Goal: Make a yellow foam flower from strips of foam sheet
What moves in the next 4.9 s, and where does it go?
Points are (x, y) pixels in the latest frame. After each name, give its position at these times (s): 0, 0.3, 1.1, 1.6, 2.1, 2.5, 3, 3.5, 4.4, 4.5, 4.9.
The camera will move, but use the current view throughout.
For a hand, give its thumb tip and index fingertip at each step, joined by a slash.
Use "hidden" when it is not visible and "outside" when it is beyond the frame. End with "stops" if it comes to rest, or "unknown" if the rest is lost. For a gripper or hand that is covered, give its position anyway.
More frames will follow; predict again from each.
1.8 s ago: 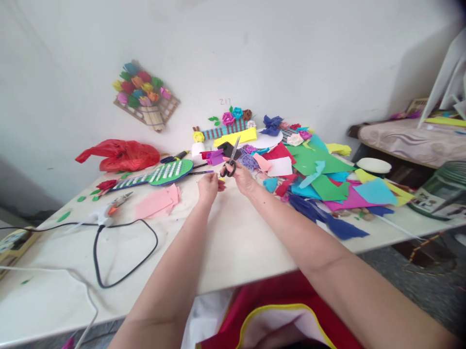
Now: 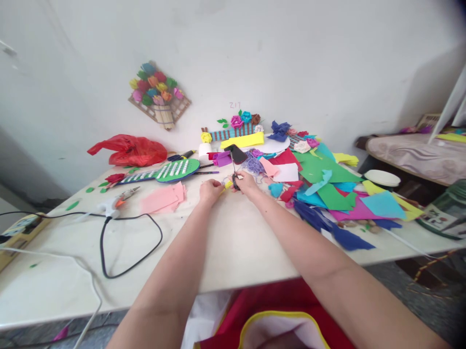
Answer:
black-handled scissors: (234, 174) (235, 170) (238, 168) (237, 171) (235, 173) (232, 174) (231, 175) (232, 173) (241, 184) stops
small folded yellow strip: (226, 185) (225, 184) (232, 180) (234, 183) (232, 183) (231, 182) (230, 183) (220, 177) stops
left hand: (223, 186)/(221, 187) (226, 181)/(223, 182) (223, 181)/(222, 173) (230, 181)/(230, 187) (233, 185)/(229, 188) (231, 185)/(227, 187) (232, 187)/(229, 191) (223, 181)/(222, 185) (220, 179)/(219, 182) stops
right hand: (228, 177)/(231, 176) (229, 177)/(233, 172) (231, 176)/(237, 165) (234, 181)/(236, 165) (232, 183)/(234, 169) (232, 185)/(232, 170) (234, 185)/(232, 171) (232, 182)/(234, 176) (242, 184)/(240, 191) (241, 185)/(240, 192) (239, 187)/(238, 194)

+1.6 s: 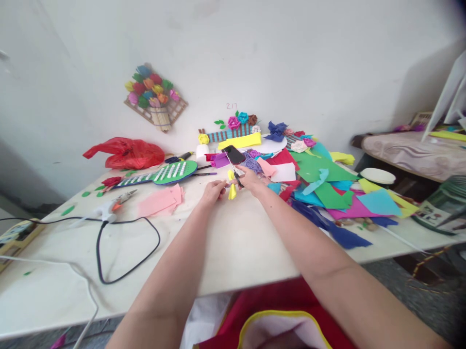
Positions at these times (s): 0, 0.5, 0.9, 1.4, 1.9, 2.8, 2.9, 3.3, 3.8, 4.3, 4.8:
black-handled scissors: (234, 172) (233, 174) (229, 175) (229, 176) (230, 174) (239, 185) (239, 186) (237, 188) (235, 187) stops
small folded yellow strip: (232, 184) (230, 184) (229, 183) (228, 184) (217, 179) (217, 180) (218, 180) stops
left hand: (228, 182)/(228, 188) (231, 186)/(227, 189) (229, 186)/(225, 188) (230, 188)/(227, 192) (220, 182)/(219, 186) (218, 180)/(216, 184) (218, 180)/(216, 184) (219, 180)/(218, 183) (220, 183)/(219, 179) (221, 185)/(220, 181) (222, 185)/(221, 185)
right hand: (231, 182)/(234, 166) (230, 184)/(231, 170) (230, 186)/(230, 171) (232, 186)/(230, 172) (230, 183)/(232, 177) (239, 185)/(238, 192) (239, 186)/(238, 193) (237, 188)/(236, 195) (236, 186)/(235, 194) stops

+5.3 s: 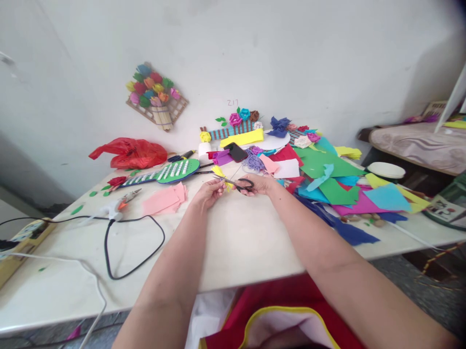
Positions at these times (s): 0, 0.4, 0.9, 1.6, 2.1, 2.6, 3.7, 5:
black-handled scissors: (234, 183) (233, 184) (231, 184) (230, 185) (229, 184) (241, 166) (239, 181) (250, 163)
small folded yellow strip: (223, 177) (223, 178) (222, 178) (223, 178) (223, 176) (240, 177) stops
left hand: (225, 183)/(224, 183) (225, 184)/(225, 185) (225, 184)/(225, 184) (225, 184)/(225, 184) (225, 184)/(225, 182) (216, 177)/(215, 176) (217, 176)/(219, 175) (218, 170)/(218, 173)
right hand: (235, 184)/(234, 191) (234, 184)/(234, 191) (233, 183)/(233, 188) (230, 183)/(232, 189) (230, 184)/(232, 189) (238, 171)/(239, 168) (240, 180)/(235, 173) (247, 166)/(250, 163)

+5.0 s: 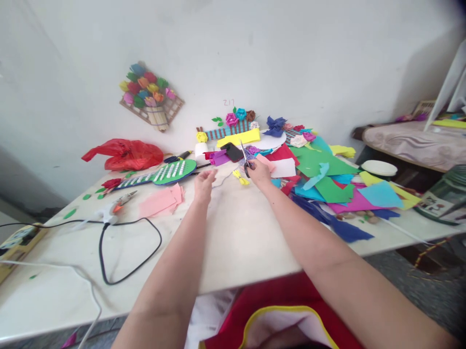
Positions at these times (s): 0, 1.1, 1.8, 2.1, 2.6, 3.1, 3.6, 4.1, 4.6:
black-handled scissors: (246, 163) (251, 169) (248, 170) (253, 177) stops
small folded yellow strip: (240, 177) (240, 177) (240, 177) (240, 177) (240, 177) (240, 177) (240, 177) (239, 173) (220, 179)
thin wire: (223, 179) (223, 179) (223, 179) (234, 174) (234, 171) hidden hidden hidden hidden
left hand: (215, 170)/(215, 174) (211, 187)/(212, 189) (224, 180)/(218, 175) (227, 183)/(224, 177) (227, 184)/(222, 178) (233, 185)/(228, 180) (238, 185)/(239, 181) (231, 183)/(231, 183) (228, 177)/(226, 182)
right hand: (244, 166)/(247, 163) (250, 174)/(252, 172) (246, 173)/(245, 169) (233, 183)/(226, 179) (236, 173)/(235, 177) unknown

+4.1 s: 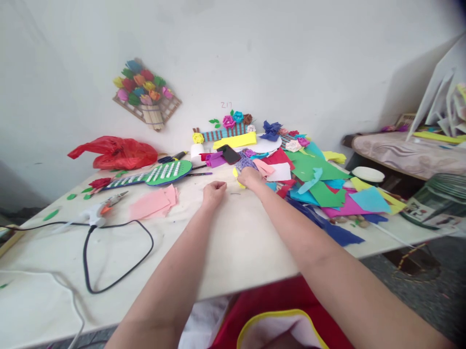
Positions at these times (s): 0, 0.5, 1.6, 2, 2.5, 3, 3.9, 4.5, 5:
small folded yellow strip: (237, 176) (221, 182) (215, 179) (217, 181) (220, 179) (223, 182) (217, 182) stops
left hand: (227, 185)/(227, 186) (224, 179)/(222, 184) (218, 177)/(215, 182) (219, 178)/(217, 181) (222, 180)/(221, 181) (225, 181)/(224, 183) (218, 179)/(218, 181) stops
right hand: (239, 179)/(242, 179) (228, 181)/(227, 183) (262, 169)/(263, 169) (256, 165)/(256, 165) (228, 175)/(226, 179) (224, 180)/(224, 183) (228, 187)/(220, 177) (223, 184)/(219, 181) (222, 183)/(218, 182)

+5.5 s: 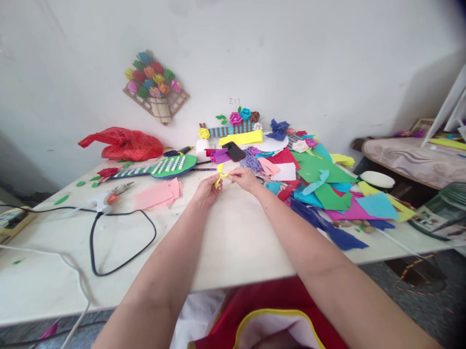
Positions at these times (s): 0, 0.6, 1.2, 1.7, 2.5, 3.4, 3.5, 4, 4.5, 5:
left hand: (220, 176)/(221, 176) (221, 177)/(222, 176) (223, 177)/(225, 177) (226, 178)/(226, 178) (225, 178)/(226, 179) (226, 181)/(227, 180) (226, 182)/(227, 181) (228, 182)/(228, 184) (227, 184)/(228, 184) (223, 182)/(226, 181)

